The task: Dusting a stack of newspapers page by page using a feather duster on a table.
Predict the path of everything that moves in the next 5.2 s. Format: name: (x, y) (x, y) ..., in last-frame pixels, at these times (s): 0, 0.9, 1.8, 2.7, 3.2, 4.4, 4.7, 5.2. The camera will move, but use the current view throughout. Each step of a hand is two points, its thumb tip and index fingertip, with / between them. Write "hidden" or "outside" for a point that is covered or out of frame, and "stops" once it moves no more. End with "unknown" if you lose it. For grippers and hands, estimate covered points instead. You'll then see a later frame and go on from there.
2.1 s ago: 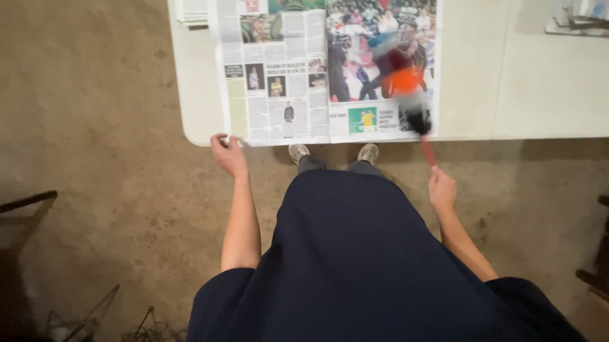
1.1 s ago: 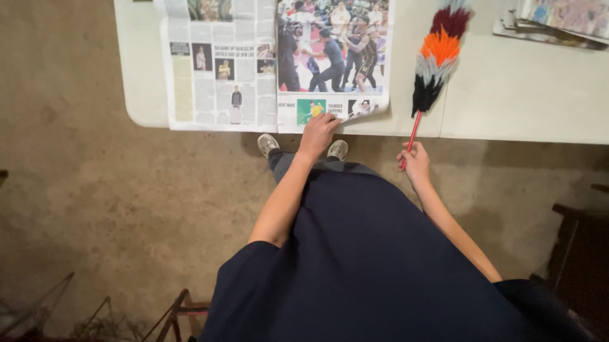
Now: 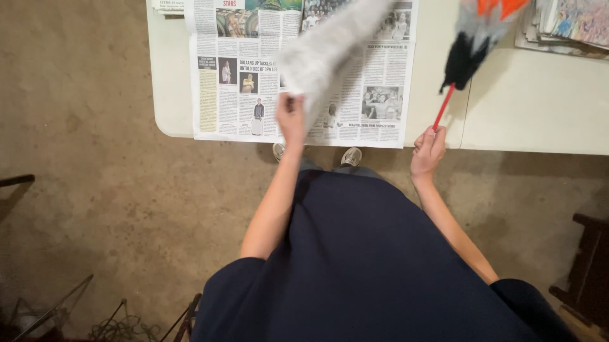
multicolored feather duster with red handle: (483, 23) (311, 68) (292, 10) outside (361, 12) (441, 57) (438, 47) (281, 67)
Sunday Daily Tribune newspaper: (303, 57) (295, 61) (283, 43) (284, 34) (284, 34) (287, 30) (243, 39) (246, 46)
left hand: (301, 95)/(298, 101) (209, 129)/(204, 135) (199, 129)/(197, 136) (237, 117)/(231, 100) (266, 125)/(264, 99) (308, 98)/(311, 99) (208, 109)/(214, 108) (198, 136)/(200, 137)
right hand: (433, 128)/(426, 133) (348, 134)/(348, 143) (311, 91)/(314, 97) (357, 85)/(355, 93) (372, 108)/(372, 115) (433, 138)/(424, 153) (427, 131)/(417, 146) (339, 130)/(340, 134)

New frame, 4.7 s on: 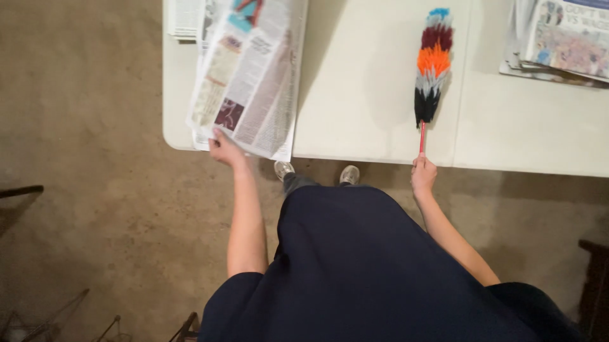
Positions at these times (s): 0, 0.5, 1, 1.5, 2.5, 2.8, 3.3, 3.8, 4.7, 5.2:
multicolored feather duster with red handle: (431, 74) (285, 91) (275, 39) (256, 37) (358, 31) (367, 35) stops
Sunday Daily Tribune newspaper: (250, 66) (253, 72) (256, 70) (251, 68) (284, 55) (278, 72) (259, 68) (286, 28) (561, 31) (534, 28)
left hand: (216, 129)/(221, 127) (206, 153)/(208, 154) (208, 151)/(211, 150) (209, 141)/(182, 139) (245, 84)/(190, 51) (216, 90)/(158, 64) (299, 114)/(278, 66) (219, 29)/(224, 18) (463, 68)/(460, 61) (453, 100)/(456, 94)
right hand: (424, 152)/(414, 166) (338, 150)/(340, 154) (315, 108)/(318, 115) (304, 100)/(310, 109) (347, 89)/(358, 70) (333, 75)/(329, 67) (303, 87)/(315, 59) (321, 116)/(319, 112) (604, 74)/outside (535, 84)/(561, 65)

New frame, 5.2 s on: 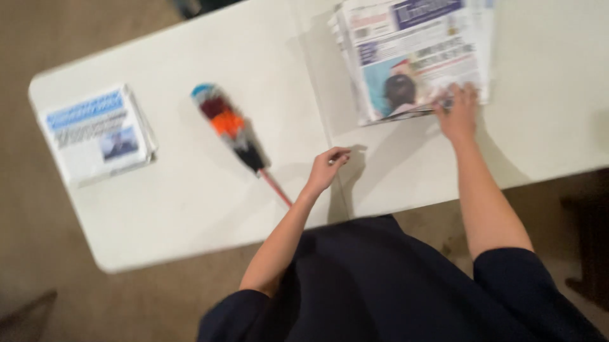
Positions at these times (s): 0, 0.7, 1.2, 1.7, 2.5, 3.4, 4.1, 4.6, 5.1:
multicolored feather duster with red handle: (236, 136) (236, 136) (236, 136) (236, 136) (236, 136) (236, 136) (239, 114) (227, 141) (244, 111)
Sunday Daily Tribune newspaper: (414, 55) (436, 46) stops
Mindanao Daily newspaper with 'CM Macacua' headline: (95, 135) (95, 135) (111, 121) (164, 171) (236, 179) (190, 186) (205, 170) (228, 115) (242, 115)
left hand: (345, 156)/(348, 148) (150, 159)/(146, 150) (154, 149)/(144, 135) (200, 199)/(203, 198) (184, 185)/(185, 182) (216, 228)/(203, 199) (179, 184)/(179, 176) (202, 142)/(179, 117) (236, 167)/(221, 147)
right hand: (437, 106)/(456, 82) (242, 169)/(240, 166) (217, 213)/(215, 211) (231, 178)/(232, 177) (286, 162)/(296, 148) (172, 151)/(183, 155) (289, 171)/(295, 170) (294, 186)/(302, 188) (311, 157)/(315, 160)

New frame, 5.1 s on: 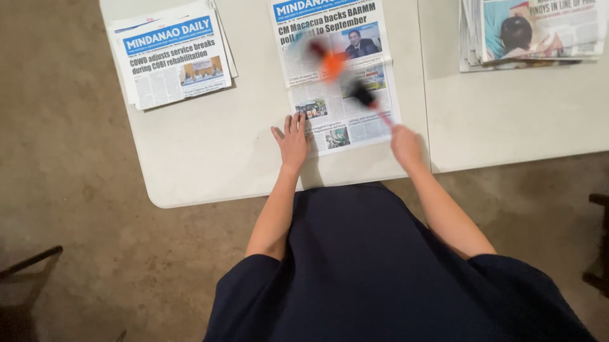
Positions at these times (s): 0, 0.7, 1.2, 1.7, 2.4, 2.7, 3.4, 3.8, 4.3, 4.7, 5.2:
multicolored feather duster with red handle: (342, 74) (320, 146) (431, 64) (432, 69) (429, 72) (421, 64) (329, 83) (357, 84) (340, 77) (370, 69) (299, 49)
Mindanao Daily newspaper with 'CM Macacua' headline: (335, 68) (335, 68) (335, 68) (335, 68) (338, 88) (346, 91) (270, 115) (274, 115) (286, 103) (274, 106) (273, 106)
left hand: (309, 135)/(301, 113) (304, 147)/(275, 134) (344, 143)/(348, 133) (379, 144)/(379, 140) (359, 129)/(358, 127) (312, 129)/(307, 116) (187, 183)/(191, 161) (190, 182)/(192, 178) (207, 174)/(210, 171) (208, 172)/(211, 168) (230, 176)/(218, 169)
right hand: (394, 128)/(393, 133) (387, 168)/(394, 171) (435, 136)/(428, 153) (435, 142)/(430, 158) (435, 145)/(429, 159) (434, 142)/(428, 157) (373, 153)/(371, 158) (391, 145)/(391, 151) (369, 143)/(369, 146) (386, 135)/(386, 144) (336, 107)/(340, 120)

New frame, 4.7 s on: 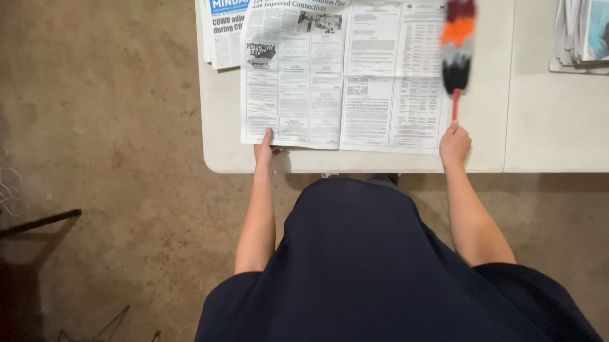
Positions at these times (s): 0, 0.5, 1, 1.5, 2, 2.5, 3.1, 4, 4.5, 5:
multicolored feather duster with red handle: (457, 45) (386, 17) (392, 15) (448, 43) (419, 46) (410, 52) (421, 48) (329, 89) (315, 101) (327, 170)
Mindanao Daily newspaper with 'CM Macacua' headline: (344, 74) (341, 76) (333, 81) (358, 106) (359, 107) (363, 100) (363, 93) (375, 93) (375, 93) (376, 101)
left hand: (268, 129)/(269, 128) (286, 139)/(274, 131) (260, 147)/(261, 143) (303, 60)/(300, 55) (353, 29)/(350, 28) (362, 22)/(359, 28) (367, 22)/(363, 12) (303, 172)/(297, 157) (293, 175)/(295, 169) (287, 169)/(283, 165)
right hand: (455, 120)/(450, 131) (408, 83)/(407, 99) (398, 107)/(419, 101) (433, 134)/(452, 133) (397, 143)/(418, 140) (401, 144)/(419, 144) (407, 139)/(423, 139) (390, 137)/(392, 138) (369, 148)/(376, 155) (395, 194)/(398, 195)

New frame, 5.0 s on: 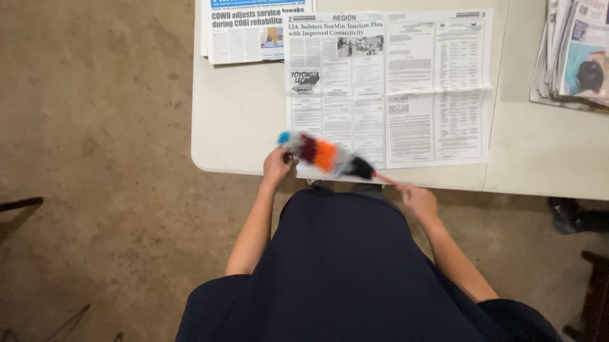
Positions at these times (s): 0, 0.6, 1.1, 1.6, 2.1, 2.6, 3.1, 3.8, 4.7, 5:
multicolored feather duster with red handle: (335, 160) (355, 76) (371, 126) (407, 103) (530, 67) (545, 67) stops
Mindanao Daily newspaper with 'CM Macacua' headline: (385, 93) (366, 91) (349, 88) (349, 88) (349, 88) (349, 88) (349, 88) (353, 87) (360, 84) (351, 86)
left hand: (294, 157)/(291, 153) (317, 141)/(318, 133) (331, 135)/(327, 126) (373, 142)/(374, 137) (432, 152)/(433, 136) (427, 143)/(428, 137) (433, 146)/(433, 132) (457, 127)/(452, 122) (469, 144)/(460, 131) (410, 100)/(410, 97)
right hand: (403, 186)/(404, 188) (413, 129)/(418, 138) (438, 174)/(435, 175) (466, 158)/(465, 166) (522, 150)/(524, 146) (464, 145)/(495, 125) (471, 129)/(463, 129) (457, 120)/(453, 131) (465, 119)/(451, 130) (463, 119)/(454, 132)

